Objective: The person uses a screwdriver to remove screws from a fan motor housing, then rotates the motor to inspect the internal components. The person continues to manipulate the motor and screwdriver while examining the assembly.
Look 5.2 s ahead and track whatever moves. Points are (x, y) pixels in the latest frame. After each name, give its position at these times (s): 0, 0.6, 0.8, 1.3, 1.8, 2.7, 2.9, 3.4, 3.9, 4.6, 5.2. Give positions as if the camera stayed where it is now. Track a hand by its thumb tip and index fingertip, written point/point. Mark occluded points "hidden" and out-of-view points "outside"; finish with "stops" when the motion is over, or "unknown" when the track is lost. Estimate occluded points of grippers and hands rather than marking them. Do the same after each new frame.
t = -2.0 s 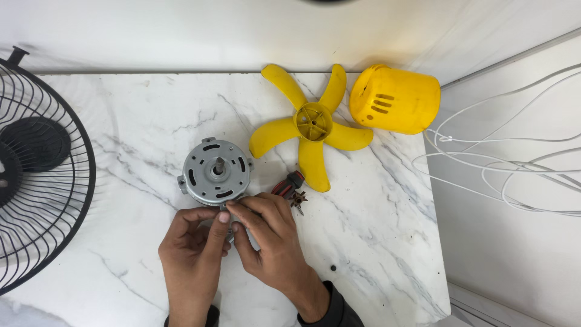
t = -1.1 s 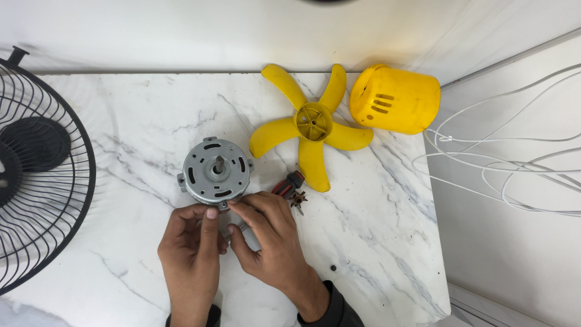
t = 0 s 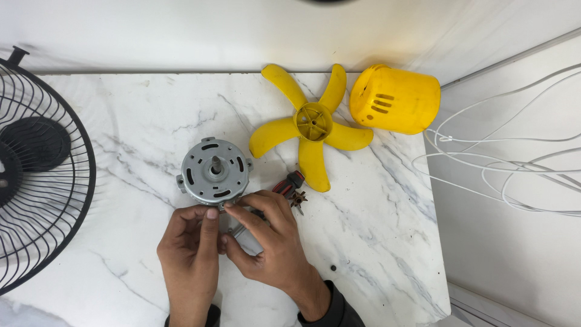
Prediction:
right hand: (227, 237)/(229, 211) (227, 238)/(232, 204) (225, 239)/(233, 220) (228, 235)/(231, 206) (228, 234)/(233, 218) (229, 230)/(233, 221) (230, 230)/(230, 208) (228, 231)/(234, 222) (230, 233)/(230, 209) stops

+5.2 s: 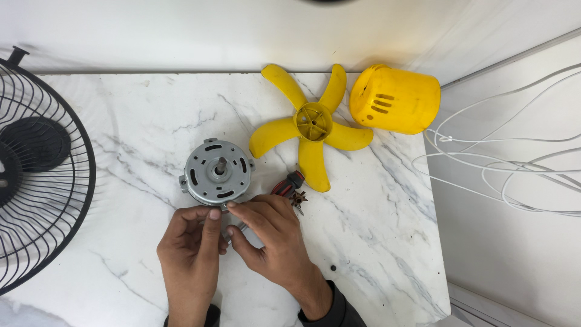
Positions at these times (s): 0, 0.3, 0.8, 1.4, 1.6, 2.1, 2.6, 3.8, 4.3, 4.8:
left hand: (216, 213)/(216, 216) (215, 213)/(217, 216) (216, 212)/(217, 215) (216, 214)/(216, 216) (218, 214)/(218, 215) (218, 213)/(218, 215) (224, 214)/(221, 214) (219, 217)/(212, 209) (228, 223)/(213, 209) (233, 224)/(211, 208)

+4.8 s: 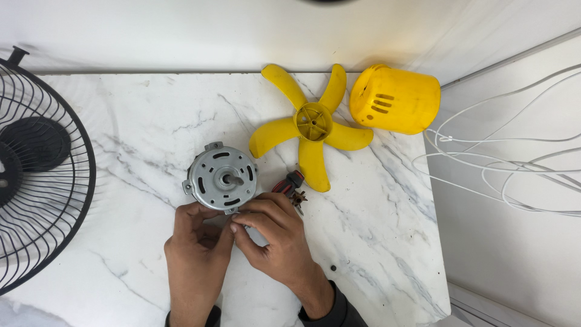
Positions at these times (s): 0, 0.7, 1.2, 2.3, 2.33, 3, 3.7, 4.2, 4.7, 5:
left hand: (233, 224)/(211, 208) (230, 213)/(206, 212) (222, 215)/(204, 208) (211, 212)/(205, 211) (212, 212)/(206, 212) (214, 213)/(207, 211) (216, 215)/(209, 215) (211, 212)/(208, 212) (218, 214)/(209, 215) (219, 214)/(210, 217)

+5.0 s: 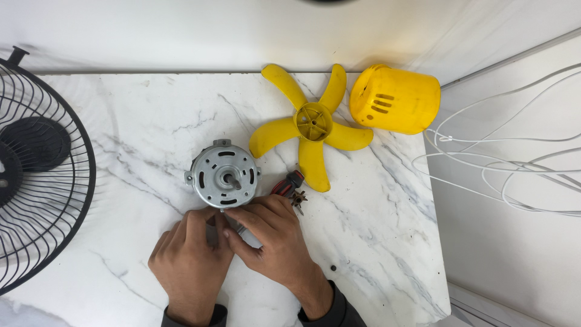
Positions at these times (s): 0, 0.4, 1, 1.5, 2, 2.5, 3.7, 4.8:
left hand: (218, 214)/(209, 217) (211, 213)/(209, 216) (212, 212)/(210, 215) (209, 212)/(209, 211) (212, 211)/(207, 214) (208, 209)/(205, 206) (210, 211)/(208, 209) (220, 209)/(211, 219)

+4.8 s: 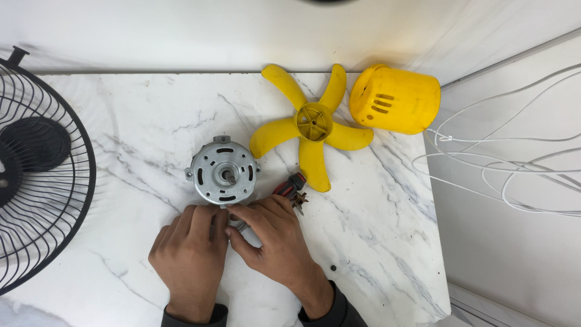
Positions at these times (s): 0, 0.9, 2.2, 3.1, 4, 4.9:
left hand: (220, 209)/(211, 220) (236, 204)/(190, 156) (231, 210)/(186, 165) (230, 210)/(186, 169) (211, 227)/(211, 218) (228, 233)/(225, 225)
right hand: (231, 231)/(230, 207) (247, 212)/(249, 200) (240, 223)/(246, 202) (237, 225)/(251, 213) (278, 192)/(283, 181) (250, 218)/(243, 208)

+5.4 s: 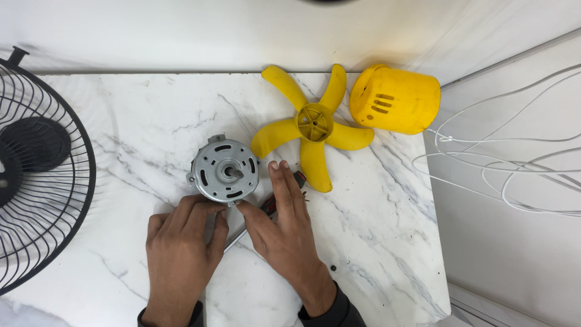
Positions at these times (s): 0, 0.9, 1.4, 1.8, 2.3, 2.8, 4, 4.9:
small metal nut: hidden (210, 208) (195, 220) (168, 224) (191, 212) (200, 204) (211, 203) (211, 203)
left hand: (222, 218)/(216, 209) (208, 211)/(211, 209) (189, 219)/(198, 217) (164, 219)/(172, 214) (189, 213)/(193, 208) (198, 205)/(197, 198) (207, 208)/(205, 199) (211, 207)/(204, 200)
right hand: (246, 214)/(242, 204) (238, 218)/(226, 212) (239, 220)/(227, 210) (228, 224)/(231, 209) (240, 211)/(251, 190) (233, 219)/(242, 205) (233, 223)/(238, 210) (238, 219)/(241, 210)

